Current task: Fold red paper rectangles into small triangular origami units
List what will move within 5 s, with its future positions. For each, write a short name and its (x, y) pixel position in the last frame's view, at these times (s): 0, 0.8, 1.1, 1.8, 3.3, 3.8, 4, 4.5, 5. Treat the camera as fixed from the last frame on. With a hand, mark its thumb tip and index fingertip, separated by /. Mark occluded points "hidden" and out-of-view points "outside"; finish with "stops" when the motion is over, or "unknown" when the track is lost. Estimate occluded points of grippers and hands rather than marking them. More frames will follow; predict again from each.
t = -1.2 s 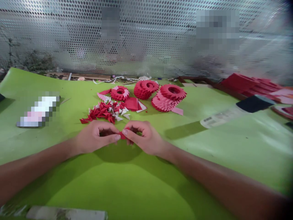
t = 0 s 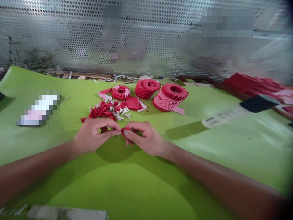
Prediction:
left hand: (120, 131)/(121, 132) (118, 131)/(114, 140) (120, 132)/(113, 142) (115, 136)/(126, 135) (118, 130)/(116, 133) stops
right hand: (121, 132)/(125, 140) (121, 131)/(123, 138) (120, 134)/(124, 141) (122, 129)/(125, 137) (125, 124)/(126, 138) (123, 127)/(122, 137) (126, 125)/(124, 137) (123, 127)/(122, 134) (121, 131)/(120, 134)

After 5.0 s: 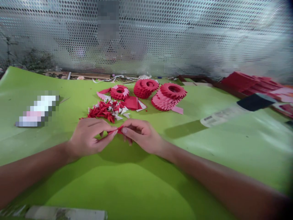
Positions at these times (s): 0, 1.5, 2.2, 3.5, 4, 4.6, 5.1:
left hand: (117, 129)/(116, 133) (116, 127)/(113, 137) (116, 127)/(111, 139) (116, 126)/(111, 138) (117, 129)/(113, 138) (117, 131)/(111, 141) (117, 132)/(110, 142)
right hand: (120, 130)/(119, 134) (119, 130)/(121, 135) (121, 133)/(119, 130) (120, 132)/(120, 131) (118, 130)/(119, 123) (120, 132)/(122, 138) (118, 135)/(120, 139)

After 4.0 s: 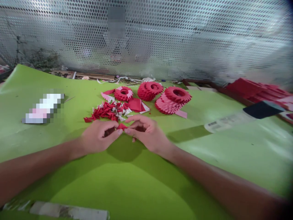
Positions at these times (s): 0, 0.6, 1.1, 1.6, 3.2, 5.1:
red folded paper triangle: (122, 127) (122, 129) (122, 133) (122, 135) (125, 130) (100, 105)
left hand: (121, 130)/(116, 138) (121, 132)/(114, 141) (121, 133)/(114, 143) (123, 136)/(114, 146) (122, 132)/(114, 140) (103, 107)/(94, 115)
right hand: (123, 131)/(124, 124) (124, 133)/(126, 140) (122, 137)/(124, 140) (121, 135)/(126, 144) (125, 131)/(129, 142) (151, 110)/(158, 121)

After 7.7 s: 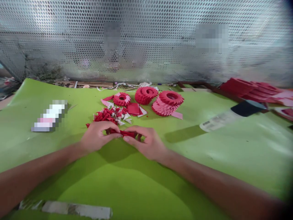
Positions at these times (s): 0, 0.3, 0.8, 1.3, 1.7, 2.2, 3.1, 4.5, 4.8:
red paper rectangle: (125, 133) (123, 134) (123, 133) (123, 132) (126, 135) (126, 133) (127, 126) (125, 140) (122, 147)
left hand: (123, 133)/(120, 133) (122, 133)/(122, 130) (122, 131)/(122, 130) (120, 131)/(121, 130) (120, 133)/(122, 133) (121, 133)/(121, 133) (119, 128)/(118, 120) (121, 132)/(117, 137) (124, 137)/(119, 139)
right hand: (124, 135)/(121, 134) (125, 133)/(121, 133) (125, 132)/(122, 131) (125, 132)/(122, 131) (121, 140)/(123, 141) (121, 138)/(124, 142) (125, 130)/(127, 134) (128, 141)/(122, 142) (126, 146)/(118, 146)

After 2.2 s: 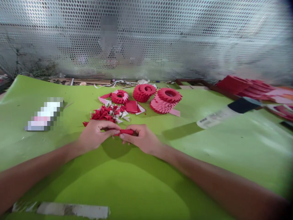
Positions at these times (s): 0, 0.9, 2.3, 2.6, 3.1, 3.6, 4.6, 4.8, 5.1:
red paper rectangle: (124, 132) (126, 125) (123, 139) (120, 146) (120, 142) (120, 143) (121, 137) (120, 130) (121, 132)
left hand: (119, 131)/(119, 131) (117, 127)/(116, 118) (119, 130)/(115, 136) (122, 136)/(117, 138) (119, 137)/(117, 140) (119, 137)/(117, 140) (118, 135)/(119, 137) (118, 131)/(118, 132) (119, 132)/(119, 133)
right hand: (119, 137)/(122, 141) (123, 128)/(125, 132) (126, 140)/(120, 141) (124, 145)/(116, 145) (122, 141)/(124, 146) (123, 141)/(124, 145) (123, 137)/(122, 139) (122, 135)/(120, 125) (123, 130)/(125, 136)

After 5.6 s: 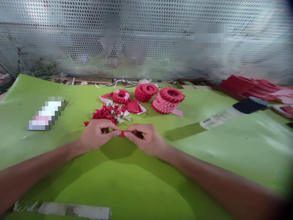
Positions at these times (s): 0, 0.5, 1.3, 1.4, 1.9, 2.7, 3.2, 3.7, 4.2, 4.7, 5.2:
red paper rectangle: (122, 133) (122, 132) (120, 130) (120, 129) (122, 133) (121, 130) (118, 126) (119, 131) (120, 135) (122, 138) (123, 138)
left hand: (121, 131)/(120, 133) (117, 131)/(120, 133) (116, 130)/(118, 130) (116, 129)/(118, 130) (119, 133)/(121, 134) (120, 129)/(119, 131) (119, 126)/(117, 129) (124, 134)/(113, 140) (119, 138)/(115, 137) (119, 145)/(122, 141) (118, 146)/(124, 143)
right hand: (125, 133)/(124, 136) (126, 136)/(122, 132) (128, 133)/(124, 129) (127, 132)/(125, 127) (125, 132)/(123, 134) (124, 131)/(121, 132) (126, 130)/(122, 131) (123, 138)/(120, 130) (125, 134)/(122, 133) (129, 141)/(125, 142) (126, 134)/(129, 135)

